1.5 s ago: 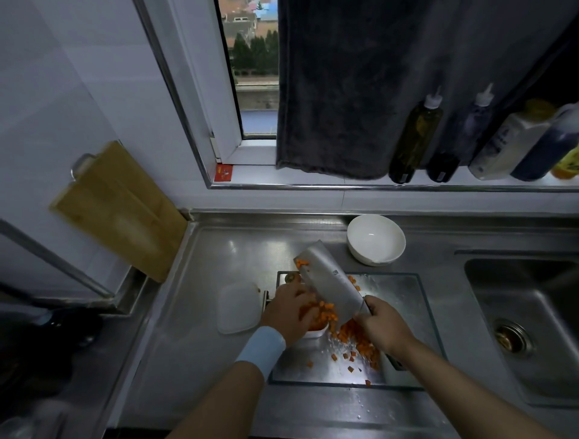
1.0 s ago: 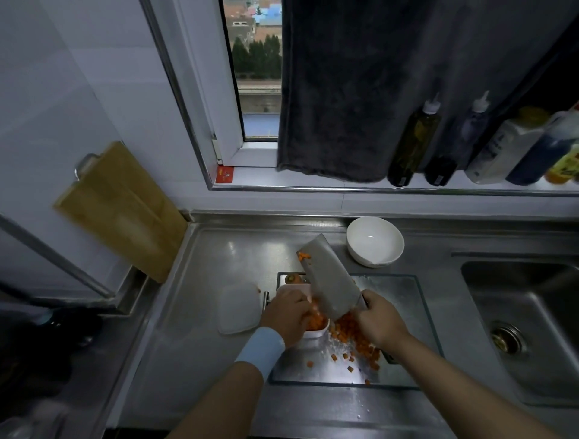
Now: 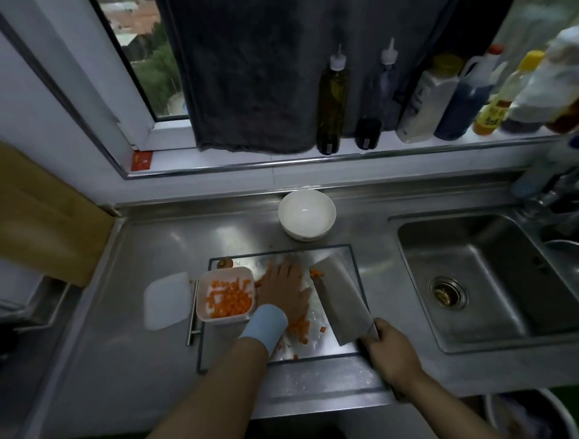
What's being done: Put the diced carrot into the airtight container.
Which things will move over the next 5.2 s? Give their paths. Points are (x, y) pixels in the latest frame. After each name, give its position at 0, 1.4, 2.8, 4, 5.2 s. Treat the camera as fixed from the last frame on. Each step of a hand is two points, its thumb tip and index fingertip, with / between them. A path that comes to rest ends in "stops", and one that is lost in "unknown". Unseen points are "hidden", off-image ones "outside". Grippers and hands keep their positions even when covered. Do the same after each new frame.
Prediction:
steel cleaver: (347, 306) (307, 290) (256, 276) (321, 291) (324, 296)
diced carrot: (299, 326) (268, 270) (234, 295) (278, 316) (276, 285)
left hand: (310, 284)/(299, 260) (302, 289)/(292, 259) (225, 268)/(229, 254) (272, 269)/(267, 244) (299, 294)/(276, 267)
right hand: (363, 334)/(368, 341) (317, 318)/(320, 327) (275, 298)/(272, 299) (339, 318)/(347, 323) (335, 320)/(341, 326)

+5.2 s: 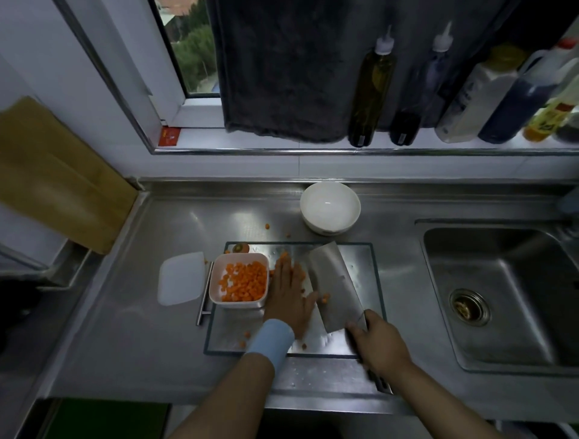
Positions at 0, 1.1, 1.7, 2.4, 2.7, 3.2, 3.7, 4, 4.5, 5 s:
steel cleaver: (340, 293) (328, 290) (272, 260) (271, 250) (310, 265) (338, 310) (337, 307) (336, 304) (326, 301) (325, 308)
diced carrot: (291, 276) (310, 271) (256, 253) (253, 282) (236, 279) stops
left hand: (315, 288)/(293, 258) (324, 272)/(310, 245) (263, 255)/(260, 238) (257, 272)/(259, 269) (253, 287)/(257, 290) (292, 350)/(283, 310) (311, 292)/(292, 263) (316, 288)/(302, 263) (316, 328)/(298, 285) (319, 290)/(297, 263)
right hand: (349, 319)/(355, 327) (325, 314)/(331, 322) (273, 285)/(279, 292) (281, 278)/(288, 288) (319, 288)/(326, 297) (346, 338)/(355, 353) (341, 335)/(349, 345) (334, 332)/(342, 340) (326, 329)/(335, 338) (319, 338)/(328, 346)

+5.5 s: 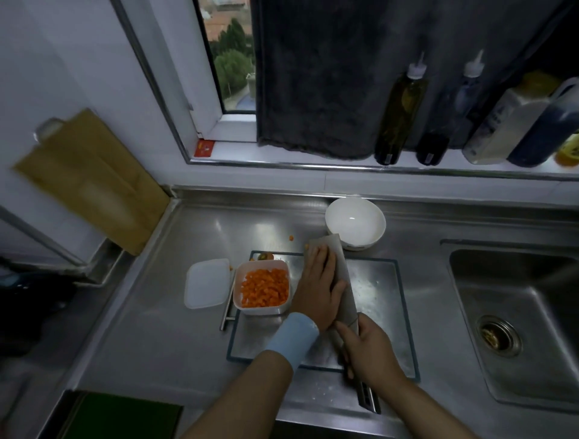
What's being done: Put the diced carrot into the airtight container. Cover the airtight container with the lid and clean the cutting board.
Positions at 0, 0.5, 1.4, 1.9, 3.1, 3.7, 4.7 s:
steel cleaver: (344, 291) (294, 265) (354, 291) (343, 295) (318, 300) stops
square plastic container: (262, 287) (262, 287) (262, 287) (262, 287) (262, 287) (262, 287) (176, 305)
translucent plastic lid: (208, 283) (208, 283) (208, 283) (208, 283) (201, 298) (244, 234) (180, 282)
diced carrot: (265, 287) (265, 287) (265, 287) (265, 287) (265, 287) (265, 287) (175, 307)
left hand: (341, 277)/(329, 247) (285, 287)/(282, 264) (307, 331)/(312, 320) (312, 297)/(312, 295) (194, 304)/(190, 274) (222, 256)/(224, 242) (150, 283)/(160, 291)
right hand: (337, 321)/(344, 336) (296, 293)/(301, 305) (364, 313)/(373, 323) (363, 324)/(369, 314) (213, 287)/(219, 264) (251, 242)/(243, 233) (190, 295)/(182, 270)

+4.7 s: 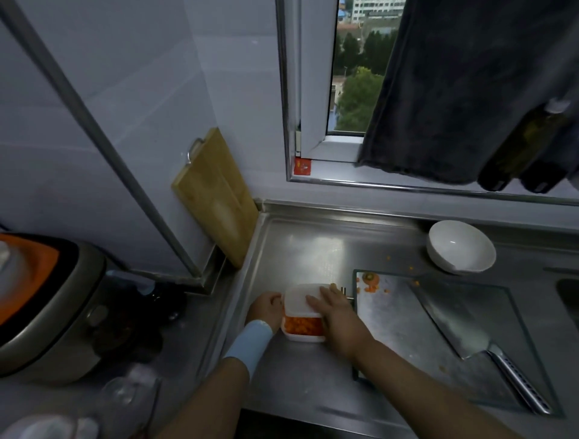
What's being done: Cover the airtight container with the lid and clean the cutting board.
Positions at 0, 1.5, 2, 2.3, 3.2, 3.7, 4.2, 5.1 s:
square plastic container: (305, 324) (303, 331) (303, 331) (303, 331) (303, 331) (305, 327) (313, 264) (337, 230)
translucent plastic lid: (305, 300) (302, 320) (304, 320) (304, 320) (304, 321) (305, 320) (313, 258) (338, 225)
left hand: (277, 300)/(286, 309) (298, 309)/(301, 288) (299, 310)/(302, 285) (296, 311)/(300, 287) (300, 310)/(299, 285) (308, 348)/(303, 288) (314, 262)/(305, 233) (324, 221)/(318, 214)
right hand: (319, 314)/(308, 289) (309, 317)/(311, 291) (305, 317)/(314, 292) (312, 314)/(318, 292) (312, 318)/(322, 292) (301, 341)/(320, 291) (316, 279)/(323, 241) (355, 220)/(356, 228)

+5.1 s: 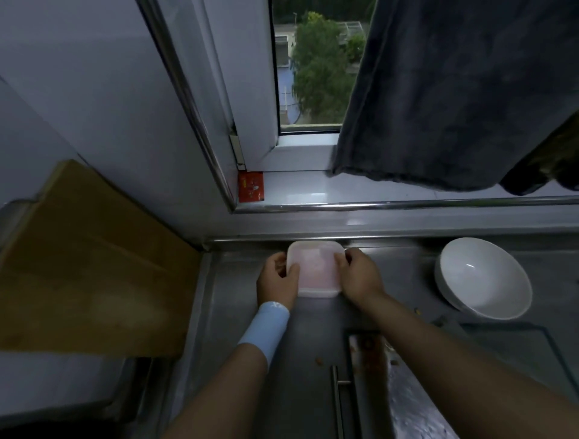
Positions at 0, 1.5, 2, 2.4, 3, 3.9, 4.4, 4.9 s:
steel cleaver: (502, 353) (502, 353) (502, 353) (502, 353) (502, 353) (477, 358) (513, 392) (477, 396)
carrot top and scraps: (369, 346) (369, 346) (369, 346) (369, 346) (391, 370) hidden hidden hidden
left hand: (295, 265)/(286, 254) (327, 361)/(333, 355) (390, 313)/(399, 303) (383, 303)/(389, 298) (392, 372)/(400, 364) outside/(465, 401) (517, 432)/(493, 387) (498, 428)/(491, 385)
right hand: (338, 254)/(341, 263) (376, 380)/(369, 359) (426, 326)/(414, 308) (424, 314)/(417, 306) (444, 379)/(426, 375) outside outside outside

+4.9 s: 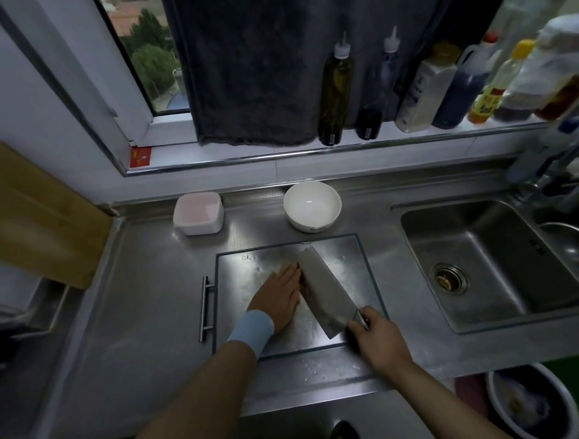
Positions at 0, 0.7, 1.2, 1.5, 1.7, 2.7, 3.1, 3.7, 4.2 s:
steel cleaver: (329, 297) (335, 296) (307, 289) (306, 290) (327, 280) outside outside outside outside
left hand: (296, 285)/(297, 262) (294, 306)/(271, 272) (307, 289)/(286, 263) (302, 283)/(292, 260) (328, 271)/(323, 247) outside outside outside outside
right hand: (351, 321)/(357, 328) (348, 325)/(354, 332) (312, 327)/(316, 333) (306, 323)/(313, 331) (326, 312)/(336, 324) outside outside outside outside

